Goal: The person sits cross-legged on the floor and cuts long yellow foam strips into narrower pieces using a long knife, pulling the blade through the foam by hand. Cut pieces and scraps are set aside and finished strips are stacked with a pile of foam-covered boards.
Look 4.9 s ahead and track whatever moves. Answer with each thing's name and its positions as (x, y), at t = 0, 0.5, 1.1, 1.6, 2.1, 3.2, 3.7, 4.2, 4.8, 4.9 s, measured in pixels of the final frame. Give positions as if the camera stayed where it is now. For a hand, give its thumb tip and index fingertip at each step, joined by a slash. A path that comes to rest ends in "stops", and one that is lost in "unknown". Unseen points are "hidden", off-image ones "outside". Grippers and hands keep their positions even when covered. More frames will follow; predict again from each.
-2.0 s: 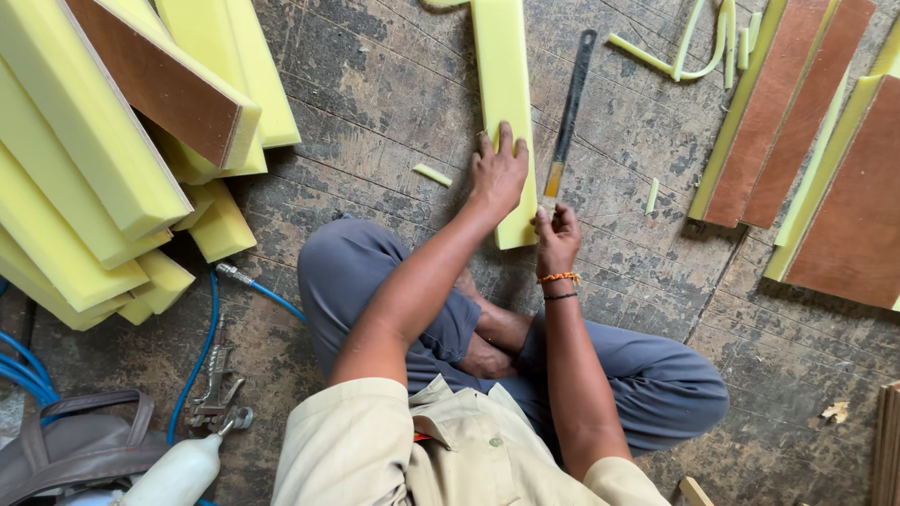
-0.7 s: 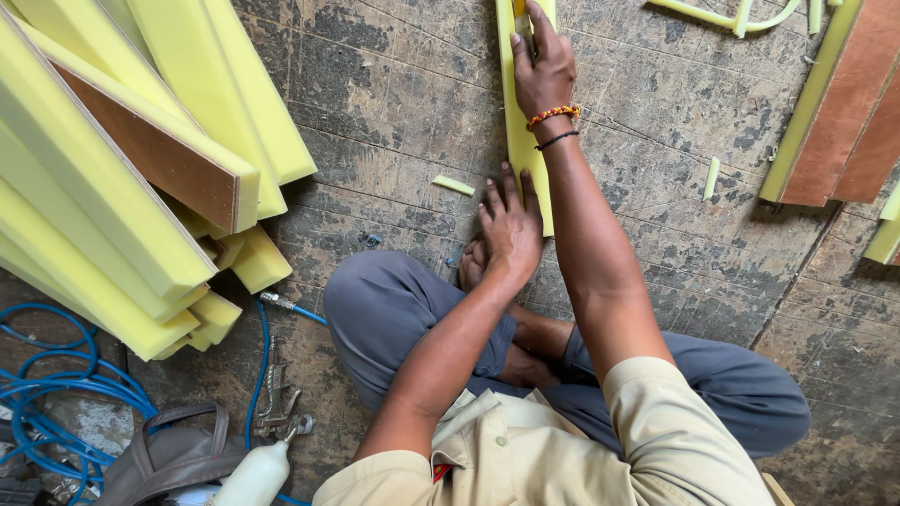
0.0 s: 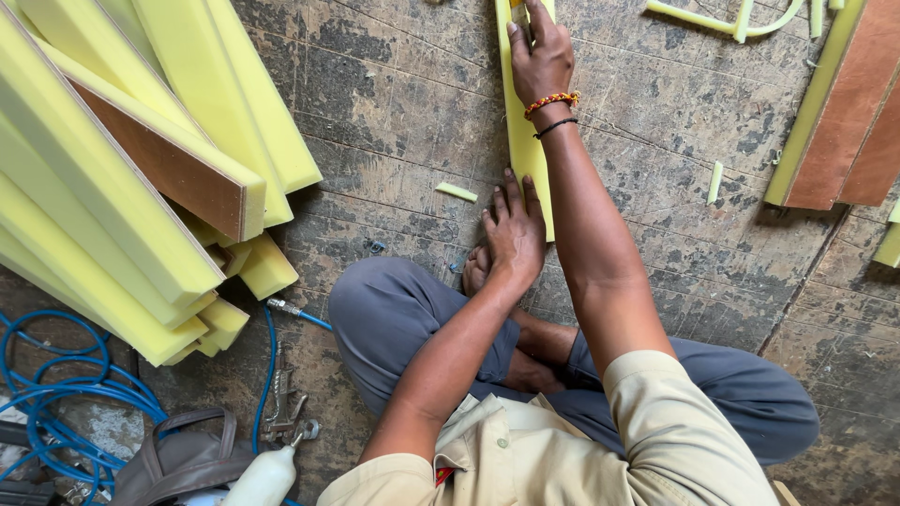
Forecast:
long knife with yellow taped handle: (517, 8) (516, 22) (518, 43) (521, 78) (521, 43) (525, 102) (523, 79) (523, 111) (525, 128) (524, 117)
narrow foam-covered board: (526, 124) (526, 107) (529, 106) (532, 103) (530, 92) stops
left hand: (531, 223)/(522, 176) (532, 223)/(522, 175) (532, 221)/(522, 177) (533, 222)/(524, 176) (509, 207)/(502, 175) (506, 199)/(507, 172) (504, 171)/(506, 158) (511, 172)/(510, 163) stops
right hand: (512, 20)/outside (514, 63)/(525, 32) (519, 88)/(530, 57) (522, 117)/(532, 87) (520, 72)/(531, 40) (529, 167)/(540, 140) (527, 137)/(540, 107) (520, 164)/(533, 133) (527, 194)/(540, 166) (527, 193)/(538, 167)

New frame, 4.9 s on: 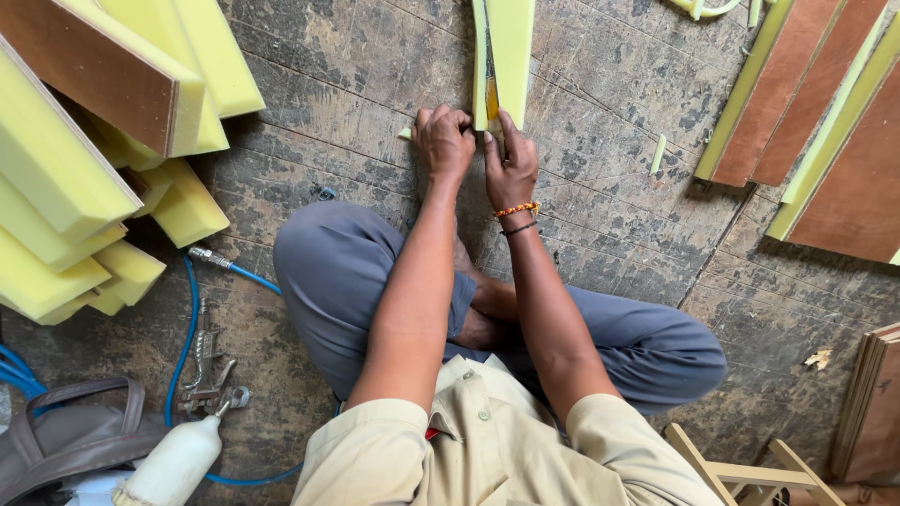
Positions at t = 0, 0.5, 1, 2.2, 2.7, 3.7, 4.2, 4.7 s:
long knife with yellow taped handle: (491, 67) (487, 125) (485, 134) (568, 171) (493, 84) (452, 51) (457, 70) (458, 78)
narrow foam-covered board: (508, 39) (508, 39) (508, 39) outside (584, 40) (575, 32) stops
long thin foam offcut: (480, 53) (480, 53) (473, 29) (438, 16) stops
left hand: (470, 128)/(469, 121) (468, 124)/(469, 118) (476, 101)/(470, 111) (489, 107)/(481, 39) (520, 137)/(516, 130) (524, 128)/(521, 81) (522, 124)/(519, 78) (522, 121)/(520, 75)
right hand: (487, 150)/(501, 123) (488, 204)/(502, 179) (489, 216)/(500, 192) (542, 247)/(559, 227) (498, 212)/(510, 196) (473, 140)/(488, 118) (485, 167)/(491, 157) (482, 181)/(491, 168)

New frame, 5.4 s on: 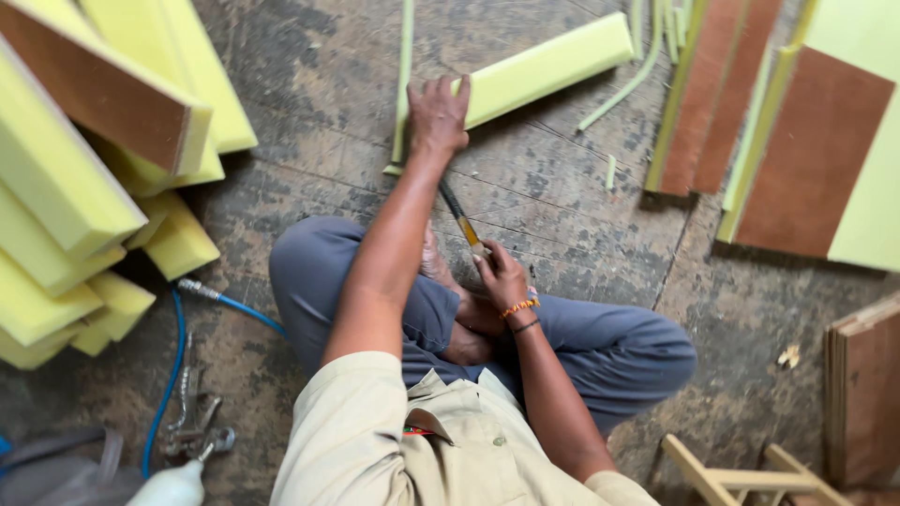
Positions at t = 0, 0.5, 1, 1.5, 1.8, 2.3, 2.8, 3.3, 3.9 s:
long knife with yellow taped handle: (453, 205) (441, 197) (438, 176) (539, 137) (628, 156) (719, 193) (733, 180) (681, 136) (496, 120)
narrow foam-covered board: (527, 76) (514, 64) (49, 145) outside outside (40, 91) stops
narrow foam-covered board: (690, 87) (690, 87) (690, 87) (690, 87) (690, 87) (661, 124) (658, 120) (601, 87) (360, 56)
left hand: (459, 134)/(464, 72) (479, 122)/(474, 122) (150, 182)/(35, 121) (36, 186)/outside (73, 203)/outside (416, 219)/(416, 189) (425, 214)/(418, 186) (448, 157)/(435, 123) (405, 105)/(365, 54)
right hand: (476, 258)/(483, 241) (454, 249)/(469, 226) (454, 235)/(470, 216) (494, 217)/(501, 213) (564, 179)/(576, 166) (670, 165)/(674, 183) (659, 157)/(675, 173) (615, 150)/(625, 151) (502, 185)/(501, 177)

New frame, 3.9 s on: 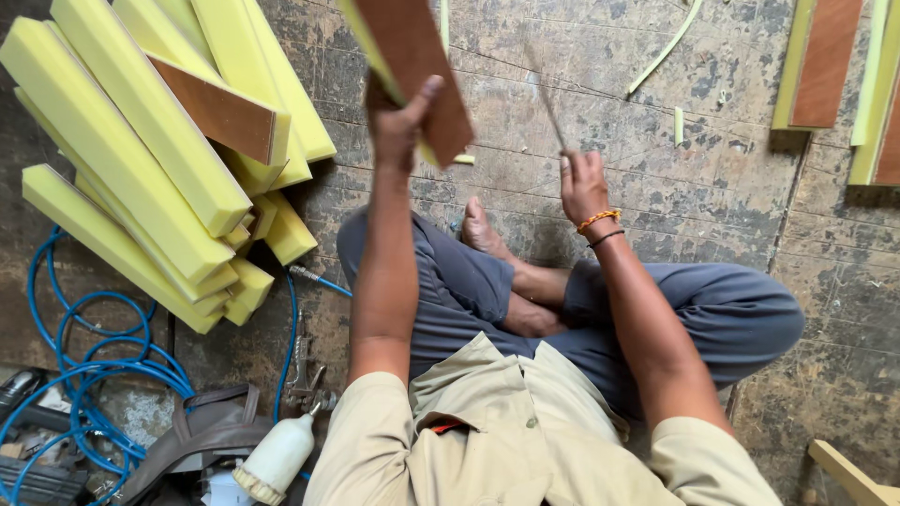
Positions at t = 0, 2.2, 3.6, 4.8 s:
long knife with yellow taped handle: (546, 98) hidden hidden (486, 213)
narrow foam-covered board: (408, 63) outside outside (355, 48)
left hand: (440, 90)/(407, 57) (433, 110)/(403, 83) (434, 94)/(406, 74) (389, 78)/(357, 63)
right hand: (559, 161)/(559, 154) (750, 11)/(746, 29) outside (546, 196)/(549, 194)

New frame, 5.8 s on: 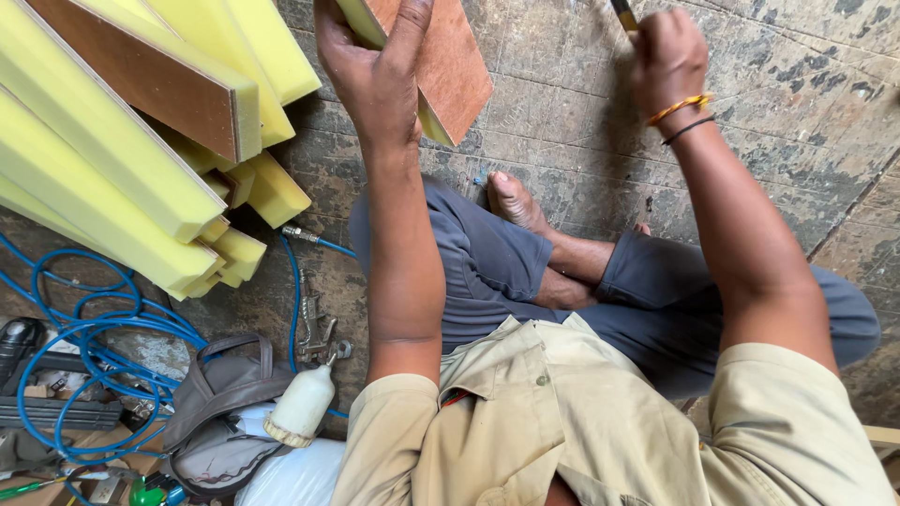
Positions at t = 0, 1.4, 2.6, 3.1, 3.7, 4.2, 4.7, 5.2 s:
long knife with yellow taped handle: (623, 14) (625, 40) (625, 40) (625, 40) (625, 40) (625, 40) (625, 40) outside
narrow foam-covered board: (436, 56) (449, 69) hidden hidden (442, 65) (435, 62) outside outside
left hand: (418, 1)/outside (423, 3)/(391, 3) unknown
right hand: (640, 34)/(643, 46) (494, 120)/(485, 115) (505, 130)/(499, 128) (494, 139)/(495, 131) (481, 175)/(483, 170) (517, 131)/(517, 127) outside (620, 59)/(650, 52)

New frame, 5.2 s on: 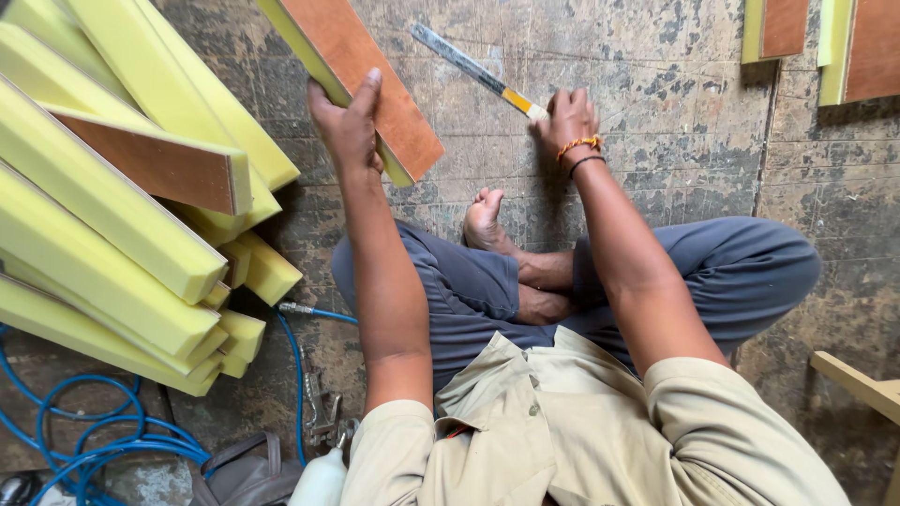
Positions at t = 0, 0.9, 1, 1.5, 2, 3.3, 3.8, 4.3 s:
long knife with yellow taped handle: (482, 76) (628, 68) (631, 45) (546, 17) outside outside outside (490, 4)
narrow foam-covered board: (352, 70) (436, 23) (438, 22) (494, 19) (499, 33) (501, 38) (502, 38) (499, 47)
left hand: (375, 78)/(339, 61) (468, 138)/(422, 70) (469, 138)/(433, 68) (492, 163)/(498, 92) (484, 150)/(494, 102) (484, 154)/(498, 108) (483, 151)/(496, 117) (488, 162)/(486, 144)
right hand: (534, 117)/(553, 107) (579, 113)/(588, 114) (576, 116)/(586, 114) (531, 106)/(547, 76) (481, 7)/outside (483, 10)/outside (484, 27)/outside (483, 23)/outside

